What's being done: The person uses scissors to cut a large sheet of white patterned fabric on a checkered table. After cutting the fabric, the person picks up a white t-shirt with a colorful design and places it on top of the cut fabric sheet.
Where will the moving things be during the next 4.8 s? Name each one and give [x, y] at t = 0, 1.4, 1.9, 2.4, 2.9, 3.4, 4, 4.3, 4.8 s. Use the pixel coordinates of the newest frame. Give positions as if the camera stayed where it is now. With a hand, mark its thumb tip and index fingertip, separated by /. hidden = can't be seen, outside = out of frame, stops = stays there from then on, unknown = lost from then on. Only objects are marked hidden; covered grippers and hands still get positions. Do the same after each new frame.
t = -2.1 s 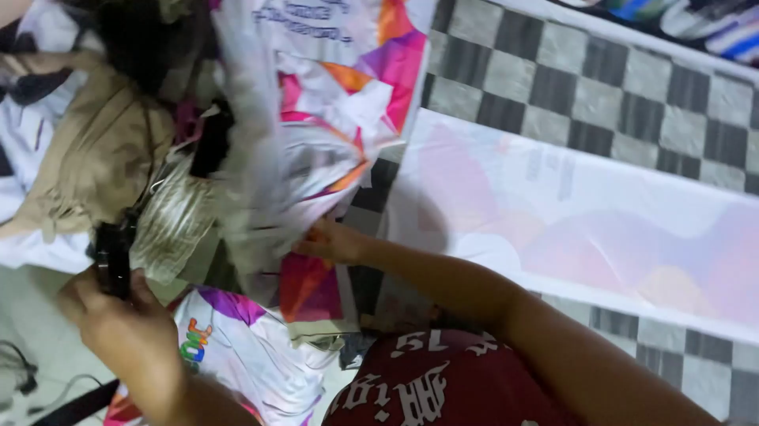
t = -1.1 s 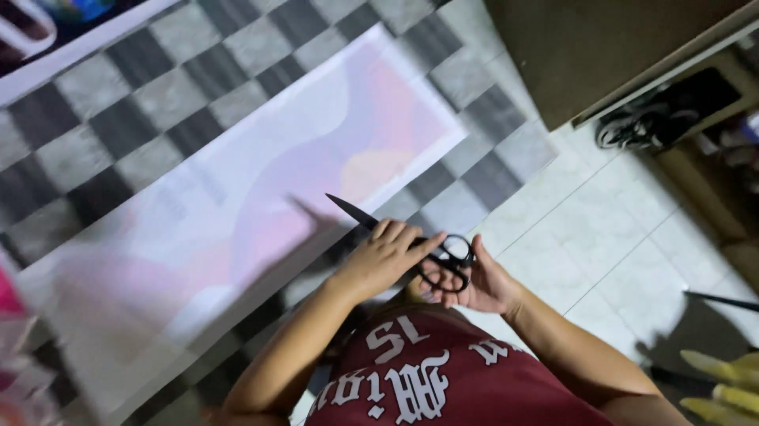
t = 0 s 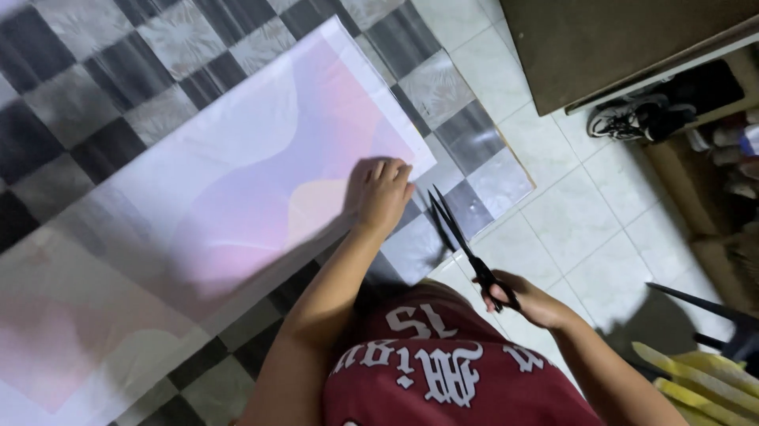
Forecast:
black scissors: [470, 256] [458, 202] [449, 191] [442, 184] [438, 178] [426, 160] [412, 143] [410, 141] [399, 127]
left hand: [414, 186]/[409, 170] [415, 160]/[414, 163] [414, 160]/[412, 163] [415, 159]/[413, 161] [413, 160]/[411, 162] [410, 163]/[410, 162] [407, 164]/[402, 173] stops
right hand: [488, 285]/[481, 297] [466, 231]/[473, 237] [458, 216]/[464, 224] [449, 210]/[453, 215] [444, 204]/[452, 213] [432, 188]/[439, 191] [416, 168]/[426, 176] [413, 167]/[425, 174] [404, 151]/[416, 160]

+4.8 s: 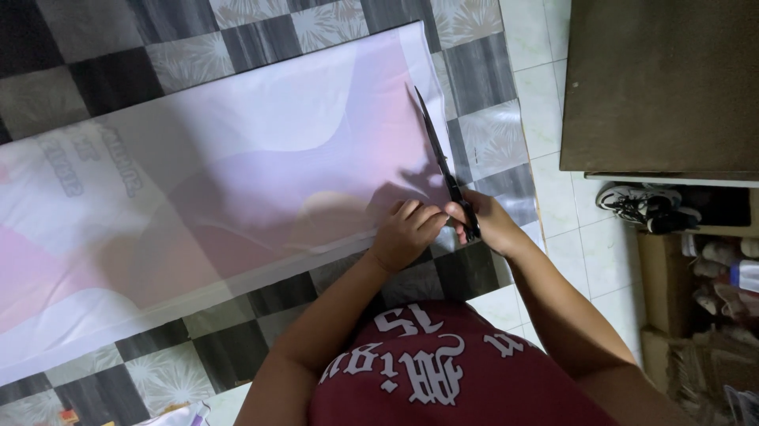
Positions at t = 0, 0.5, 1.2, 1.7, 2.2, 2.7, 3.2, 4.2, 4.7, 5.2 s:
black scissors: [447, 175] [443, 170] [434, 140] [433, 132] [428, 119] [425, 104] [425, 100] [456, 172] [500, 218] [526, 203]
white pastel-patterned fabric sheet: [178, 185] [178, 185] [178, 185] [178, 185] [178, 185] [178, 185] [178, 185] [178, 185] [165, 220] [237, 340]
left hand: [441, 215]/[439, 222] [442, 210]/[436, 219] [445, 213]/[441, 219] [446, 212]/[442, 217] [445, 212]/[443, 215] [446, 212]/[443, 214] [445, 214]/[444, 213] [276, 238]/[258, 221] [202, 287]/[152, 282] [288, 277]/[246, 281]
right hand: [444, 204]/[451, 214] [438, 203]/[447, 211] [429, 169]/[440, 185] [427, 161]/[437, 177] [414, 148]/[429, 165] [417, 127]/[430, 147] [418, 120]/[430, 141] [462, 220]/[475, 213] [514, 264]/[523, 258] [565, 238]/[556, 225]

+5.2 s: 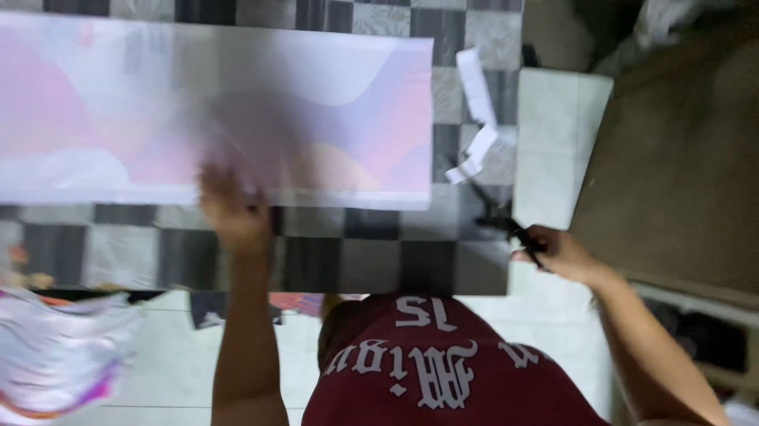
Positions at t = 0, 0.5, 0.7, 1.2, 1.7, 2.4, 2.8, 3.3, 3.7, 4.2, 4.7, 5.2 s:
black scissors: [498, 215] [507, 200] [505, 193] [520, 183] [503, 191] [492, 193] [491, 193] [524, 180] [519, 180] [515, 184] [466, 193] [454, 193]
white pastel-patterned fabric sheet: [190, 116] [363, 132] [363, 132] [363, 132] [363, 132] [363, 132] [363, 132] [363, 132] [363, 132] [363, 132] [349, 132] [335, 129]
left hand: [260, 186]/[223, 164] [426, 207]/[407, 197] [434, 207]/[414, 201] [436, 197]/[427, 199] [436, 198]/[433, 206] [437, 199]/[436, 207] [438, 199]/[435, 207] [431, 203]/[428, 208] [428, 200]/[426, 206] [418, 205]/[423, 210] [425, 207]/[425, 213] [425, 205]/[425, 212]
right hand: [524, 257]/[520, 246] [535, 225]/[538, 220] [540, 219]/[539, 212] [559, 196]/[567, 193] [530, 204]/[537, 203] [517, 201]/[529, 203] [516, 204]/[528, 201] [565, 186]/[571, 182] [560, 188]/[564, 185] [551, 192]/[557, 191] [489, 194]/[497, 203] [478, 202]/[493, 205]

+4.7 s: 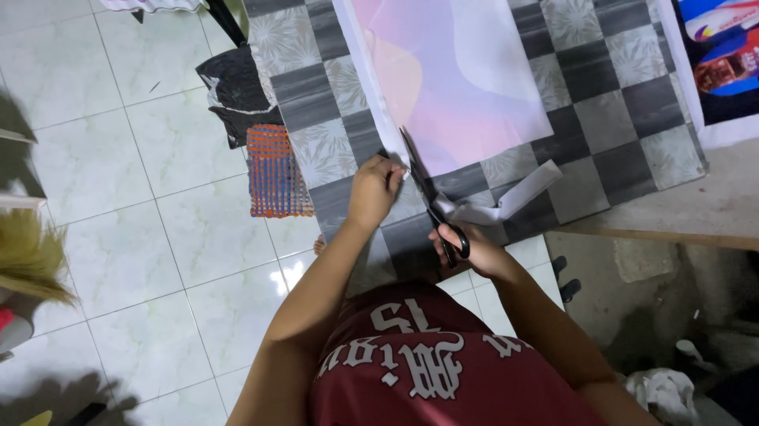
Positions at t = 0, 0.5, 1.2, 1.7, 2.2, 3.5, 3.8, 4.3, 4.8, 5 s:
black scissors: [432, 204] [426, 198] [418, 176] [413, 167] [406, 144] [395, 109] [394, 103] [385, 82] [375, 55] [374, 49]
white pastel-patterned fabric sheet: [445, 65] [443, 57] [442, 58] [441, 56] [437, 20] stops
long white fabric strip: hidden hidden hidden hidden [383, 120] [378, 106] [377, 104] [373, 96] [370, 88] [369, 85]
right hand: [440, 222]/[434, 240] [427, 223]/[429, 242] [420, 197]/[423, 218] [414, 188]/[421, 211] [409, 159]/[410, 181] [396, 127]/[402, 147] [395, 122]/[403, 142] [386, 99]/[393, 121] [375, 67]/[383, 95] [375, 62]/[381, 91]

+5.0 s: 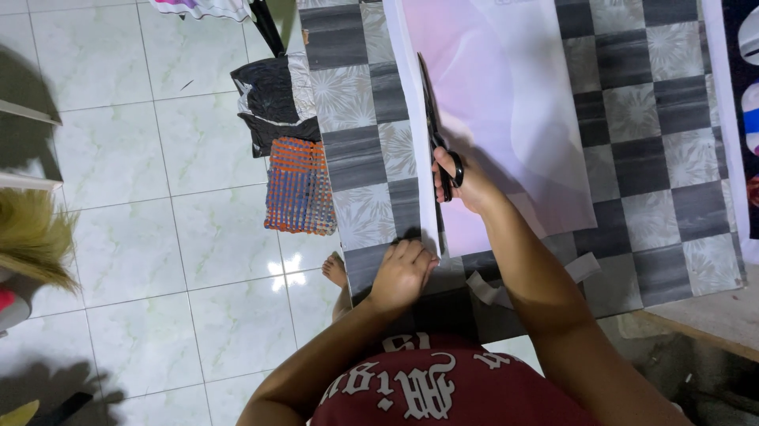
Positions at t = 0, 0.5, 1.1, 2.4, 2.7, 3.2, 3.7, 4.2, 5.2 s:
black scissors: [435, 130] [433, 120] [427, 101] [415, 50] [411, 32] [410, 33] [454, 114] [475, 220] [445, 111]
long white fabric strip: [423, 163] [421, 159] [419, 154] [414, 139] [413, 135] [412, 136] [406, 113] [388, 116] outside
left hand: [438, 261]/[429, 259] [437, 258]/[427, 256] [436, 256]/[427, 256] [429, 261]/[424, 259] [426, 263]/[421, 264] [426, 263]/[421, 264] [416, 249]/[415, 248] [306, 216]/[312, 217] outside
right hand: [435, 146]/[433, 169] [434, 135]/[433, 157] [426, 117]/[431, 139] [414, 64]/[422, 92] [408, 40]/[406, 39] [407, 46]/[412, 68] [459, 163]/[467, 155] [482, 262]/[496, 234] [415, 158]/[425, 155]

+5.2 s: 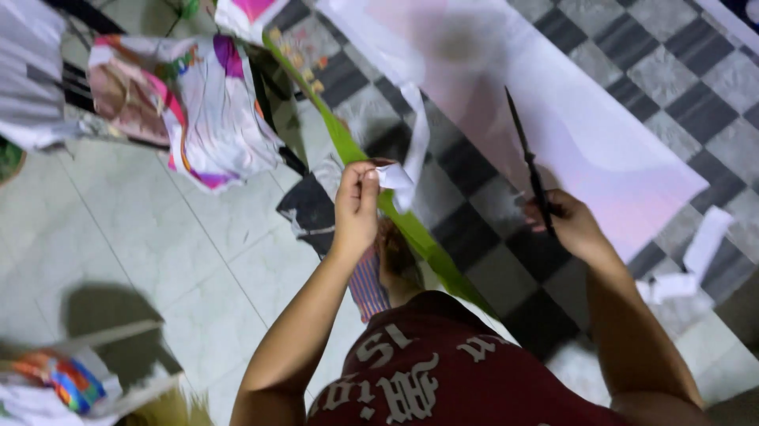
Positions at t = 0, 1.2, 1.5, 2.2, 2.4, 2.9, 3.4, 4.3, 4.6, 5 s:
black scissors: [530, 163] [391, 121] [390, 113] [393, 84] [392, 88] [394, 87] [397, 100] [393, 105] [390, 98] [393, 98]
white pastel-patterned fabric sheet: [498, 83] [498, 83] [498, 83] [486, 102] [486, 103] [485, 101] [493, 107] [491, 108] [491, 103] [490, 101]
long white fabric strip: [417, 142] [380, 94] stops
left hand: [374, 167]/[381, 166] [395, 63]/[396, 60] [398, 51]/[396, 51] [398, 48]/[395, 46] [398, 48]/[396, 47] [398, 43]/[396, 46] [399, 62]/[399, 62] [404, 72]/[407, 65] [405, 63]/[406, 55] [405, 57]/[406, 52]
right hand: [527, 211]/[530, 204] [373, 138]/[370, 152] [373, 122]/[369, 137] [370, 89]/[365, 110] [370, 93]/[367, 116] [381, 94]/[372, 116] [388, 108]/[377, 133] [387, 113]/[375, 135] [373, 98]/[368, 123] [372, 97]/[371, 121]

